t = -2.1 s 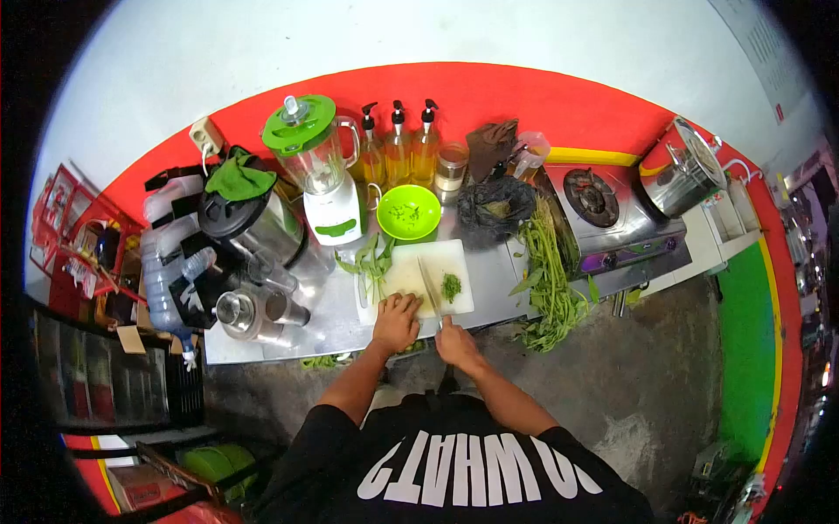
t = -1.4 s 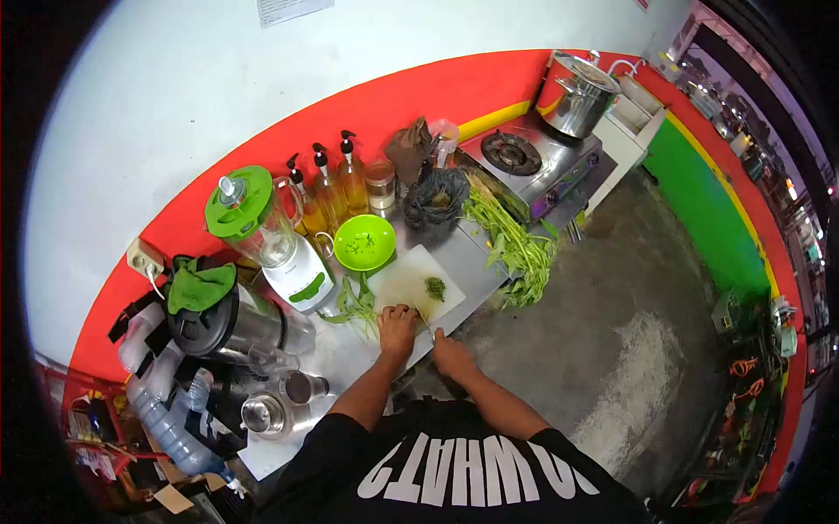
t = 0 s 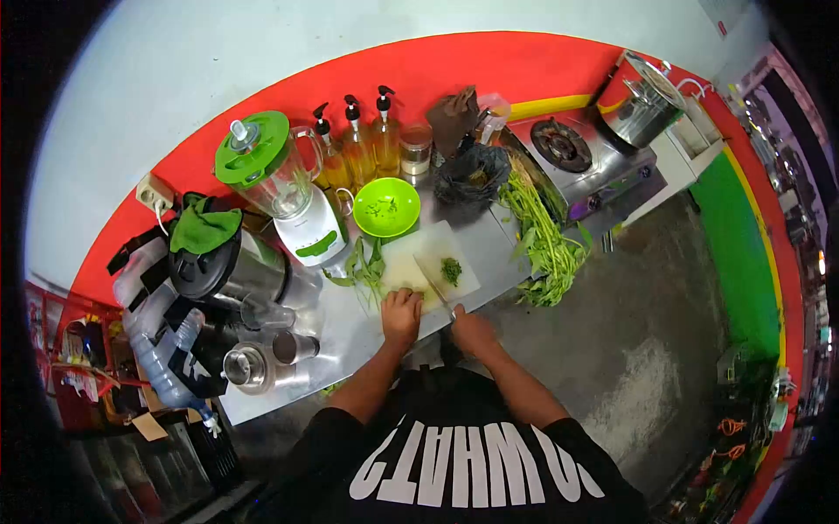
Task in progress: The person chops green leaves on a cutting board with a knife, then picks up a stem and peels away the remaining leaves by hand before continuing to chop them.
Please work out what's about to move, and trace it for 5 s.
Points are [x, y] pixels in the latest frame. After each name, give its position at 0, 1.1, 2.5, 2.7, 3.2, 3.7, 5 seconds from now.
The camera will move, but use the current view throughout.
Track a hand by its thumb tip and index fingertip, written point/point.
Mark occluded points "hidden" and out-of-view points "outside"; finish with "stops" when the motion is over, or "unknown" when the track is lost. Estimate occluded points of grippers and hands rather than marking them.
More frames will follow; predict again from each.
right hand: [458, 321]/[463, 311] [455, 313]/[457, 304] [450, 316]/[452, 302] [451, 313]/[446, 296] stops

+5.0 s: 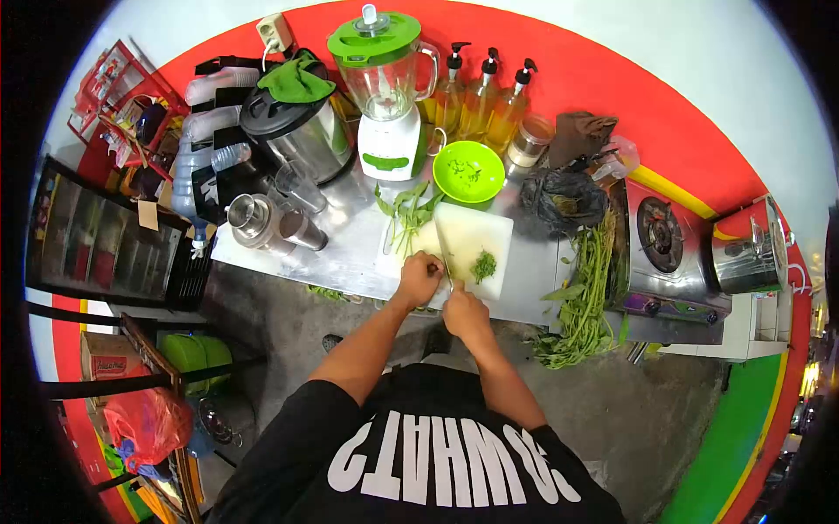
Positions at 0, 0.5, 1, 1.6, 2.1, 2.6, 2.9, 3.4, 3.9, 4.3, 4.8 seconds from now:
kitchen knife: [446, 257] [445, 260] [444, 259] [475, 258] [464, 253] [452, 259] [449, 258] [449, 258] [450, 251] [478, 257] [457, 258]
left hand: [440, 269]/[438, 265] [436, 272]/[438, 267] [436, 271]/[436, 265] [443, 273]/[438, 263] [439, 275]/[439, 266] [429, 298]/[440, 274] [427, 300]/[441, 272] [428, 301]/[441, 272] [426, 302]/[440, 273] [433, 296]/[449, 270] [436, 278]/[445, 271]
right hand: [450, 299]/[459, 288] [448, 302]/[459, 289] [443, 303]/[454, 290] [470, 300]/[482, 288] [464, 298]/[475, 292] [447, 300]/[458, 291] [440, 304]/[453, 296] [440, 302]/[455, 291] [440, 295]/[453, 285] [467, 300]/[482, 292] [450, 300]/[463, 292]

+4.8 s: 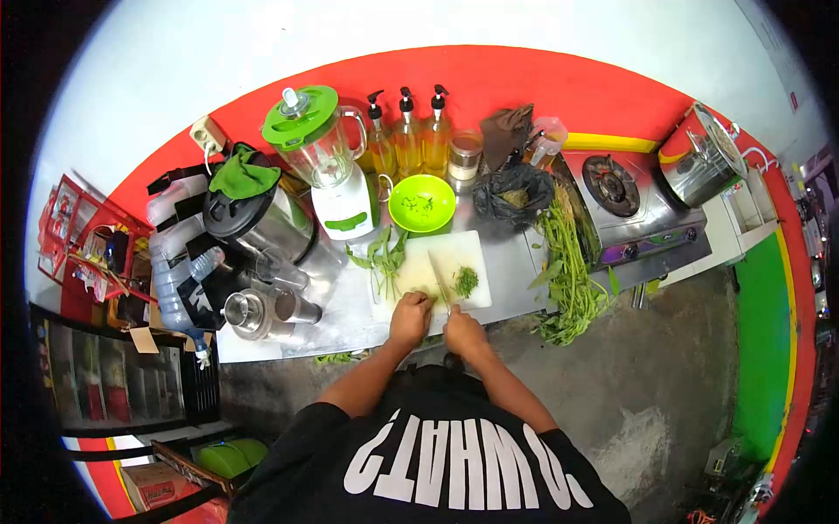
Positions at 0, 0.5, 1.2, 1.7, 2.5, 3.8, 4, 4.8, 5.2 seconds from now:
kitchen knife: [440, 283] [440, 284] [439, 282] [437, 282] [436, 284] [457, 275] [448, 277] [436, 288] [433, 287]
left hand: [429, 307]/[434, 298] [432, 304]/[433, 299] [431, 303]/[432, 299] [432, 302]/[431, 300] [431, 301]/[431, 298] [432, 301]/[426, 291] [429, 303]/[398, 278] [433, 306]/[431, 300] [433, 305]/[431, 300]
right hand: [449, 321]/[457, 309] [448, 325]/[456, 316] [449, 318]/[454, 308] [447, 320]/[453, 309] [445, 321]/[452, 310] [474, 314]/[478, 301] [468, 316]/[473, 302] [451, 326]/[456, 315] [445, 329]/[452, 316]

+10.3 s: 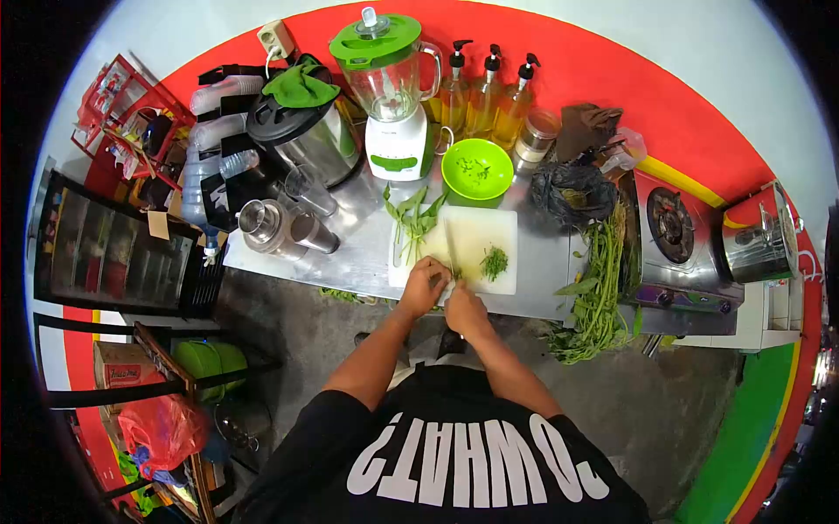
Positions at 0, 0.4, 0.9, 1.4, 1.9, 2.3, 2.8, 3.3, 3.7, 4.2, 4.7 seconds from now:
kitchen knife: [452, 254] [452, 253] [461, 257] [471, 254] [466, 263] [466, 257] [464, 257] [462, 254] [461, 254] stops
right hand: [449, 298]/[463, 286] [449, 300]/[462, 282] [456, 302]/[471, 291] [469, 296]/[479, 297] [473, 311]/[479, 297] [470, 307]/[478, 292] [464, 300]/[476, 289] [464, 299]/[472, 290] [464, 302]/[473, 293] [461, 301]/[474, 293] [456, 301]/[470, 294]

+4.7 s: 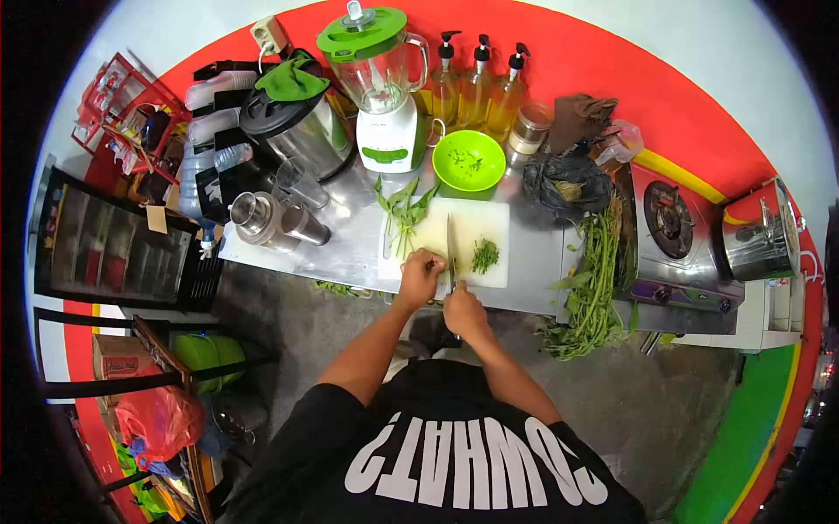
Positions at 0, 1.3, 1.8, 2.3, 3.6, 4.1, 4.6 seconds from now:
kitchen knife: [451, 253] [448, 244] [445, 248] [443, 251] [447, 243] [470, 252] [476, 247]
small rolled bunch of green leaves: [442, 265] [439, 261] [438, 261] [435, 261] [424, 264] hidden hidden
left hand: [441, 261]/[438, 259] [438, 267]/[437, 259] [437, 263]/[437, 260] [435, 265]/[431, 258] [427, 263]/[425, 262] [399, 285]/[402, 274] [390, 240]/[387, 231]
right hand: [446, 294]/[460, 287] [445, 287]/[456, 280] [446, 293]/[457, 281] [441, 299]/[453, 282] [442, 281]/[455, 274] [466, 291]/[479, 284] [466, 285]/[479, 285]

